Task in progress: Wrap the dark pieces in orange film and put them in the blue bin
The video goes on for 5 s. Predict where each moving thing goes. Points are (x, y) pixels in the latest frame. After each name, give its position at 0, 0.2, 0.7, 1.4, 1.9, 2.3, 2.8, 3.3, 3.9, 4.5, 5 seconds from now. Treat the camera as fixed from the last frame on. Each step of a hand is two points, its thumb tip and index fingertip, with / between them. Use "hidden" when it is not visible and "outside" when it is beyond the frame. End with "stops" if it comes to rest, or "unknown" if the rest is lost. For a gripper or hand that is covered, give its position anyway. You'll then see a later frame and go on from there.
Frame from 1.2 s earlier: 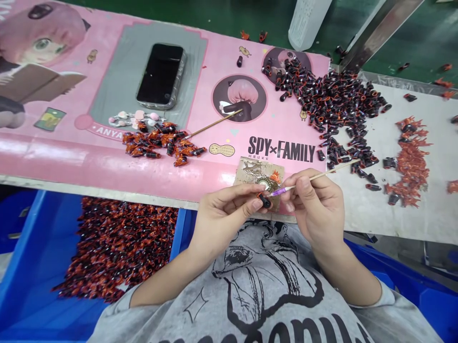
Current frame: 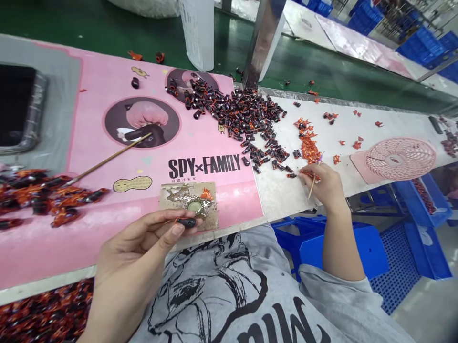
wooden stick with purple tip: (313, 185) (307, 185) (263, 202) (237, 225) (238, 221) (237, 223) (236, 225) (227, 232) (222, 219) (211, 201) (299, 189)
small dark plastic piece: (187, 222) (196, 223) (214, 228) (196, 221) (199, 215) (199, 215) (202, 218) (197, 228) (188, 219) (83, 192) hidden
small orange plastic piece: hidden (299, 174) (233, 195) (206, 213) (204, 213) (205, 215) (207, 218) (200, 224) (194, 218) (97, 186) hidden
left hand: (192, 219)/(182, 212) (199, 220)/(193, 214) (218, 225)/(214, 219) (204, 218)/(192, 210) (207, 216)/(195, 210) (208, 217)/(199, 210) (211, 221)/(193, 206) (204, 216)/(200, 225) (186, 212)/(190, 211) (101, 189)/(98, 186) (203, 139)/(205, 144)
right hand: (301, 172)/(301, 172) (298, 175)/(295, 171) (237, 194)/(234, 194) (209, 221)/(203, 219) (210, 224)/(199, 215) (209, 221)/(199, 216) (209, 221)/(200, 217) (200, 225)/(194, 227) (188, 225)/(186, 215) (190, 199)/(177, 188) (306, 176)/(270, 175)

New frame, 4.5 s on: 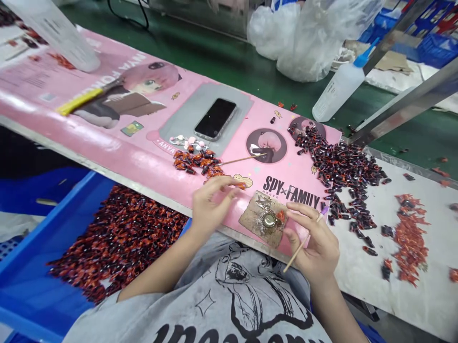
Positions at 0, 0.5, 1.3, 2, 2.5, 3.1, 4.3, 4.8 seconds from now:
wooden stick with purple tip: (304, 240) (397, 289) (323, 245) (310, 231) (321, 231) (316, 226) (309, 230) (308, 232)
small dark plastic piece: hidden hidden (295, 182) (249, 216) (262, 225) (257, 221) (266, 237) (266, 240)
left hand: (242, 188)/(241, 185) (300, 180)/(297, 183) (297, 182)/(301, 187) (255, 219)/(252, 205) (265, 224)/(262, 214) (261, 220)/(261, 210) (271, 237)/(267, 228) (272, 239)/(268, 229)
right hand: (285, 225)/(286, 215) (416, 284)/(358, 249) (318, 237)/(307, 238) (285, 218)/(282, 227) (300, 218)/(292, 227) (294, 215)/(289, 225) (298, 222)/(289, 231) (297, 224)/(287, 232)

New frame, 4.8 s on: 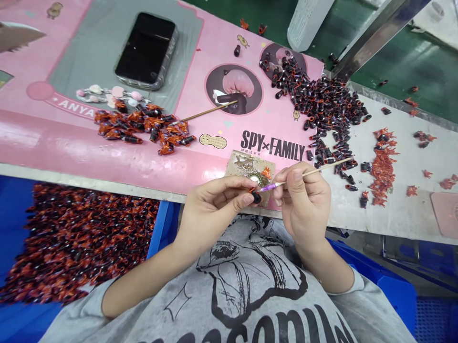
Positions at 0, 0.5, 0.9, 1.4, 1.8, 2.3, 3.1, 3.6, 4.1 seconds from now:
wooden stick with purple tip: (306, 174) outside (408, 195) (396, 201) (346, 220) (341, 204) (326, 212) (319, 216) (323, 207)
small dark plastic piece: (255, 197) (254, 191) (268, 194) (282, 202) (291, 209) (300, 202) (295, 192) (292, 201) (288, 187)
small orange plastic piece: hidden hidden hidden (378, 189) (303, 202) (308, 193) (300, 192) (292, 188) (283, 183)
left hand: (262, 195)/(255, 184) (258, 189)/(251, 182) (271, 194)/(261, 185) (288, 201)/(280, 197) (298, 206)/(286, 200) (307, 199)/(297, 194) (307, 194)/(296, 190) (291, 191)/(298, 209) (288, 182)/(278, 180)
right hand: (292, 167)/(279, 182) outside/(457, 192) (378, 189)/(379, 194) (376, 188)/(370, 188) (305, 205)/(307, 212) (302, 195)/(315, 185) (294, 202)/(299, 189) (287, 195)/(284, 199) (295, 203)/(302, 167)

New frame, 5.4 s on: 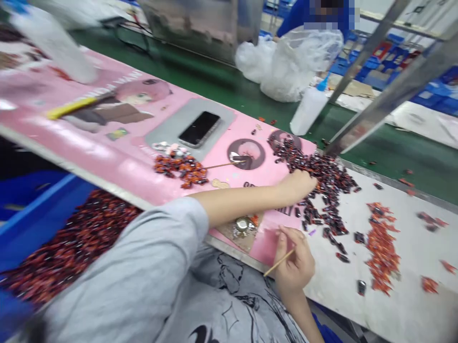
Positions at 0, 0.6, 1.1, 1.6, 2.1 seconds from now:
wooden stick with purple tip: (288, 254) (291, 235) (263, 226) (264, 246) (271, 248)
small dark plastic piece: hidden (243, 191) (213, 216) (217, 226) (219, 231)
left hand: (305, 183)/(309, 185) (242, 192)/(251, 191) (220, 216)/(216, 207) (222, 225)/(222, 219) (225, 233)/(226, 222)
right hand: (283, 234)/(278, 229) (276, 216)/(274, 214) (245, 221)/(237, 224) (234, 232)/(223, 229) (239, 235)/(230, 233)

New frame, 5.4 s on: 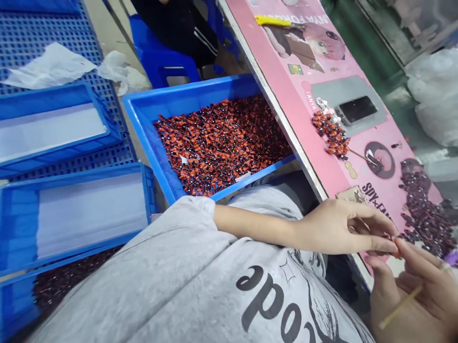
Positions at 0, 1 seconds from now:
small orange plastic piece: (398, 250) (351, 254)
left hand: (400, 254)/(401, 244) (346, 245)/(351, 255)

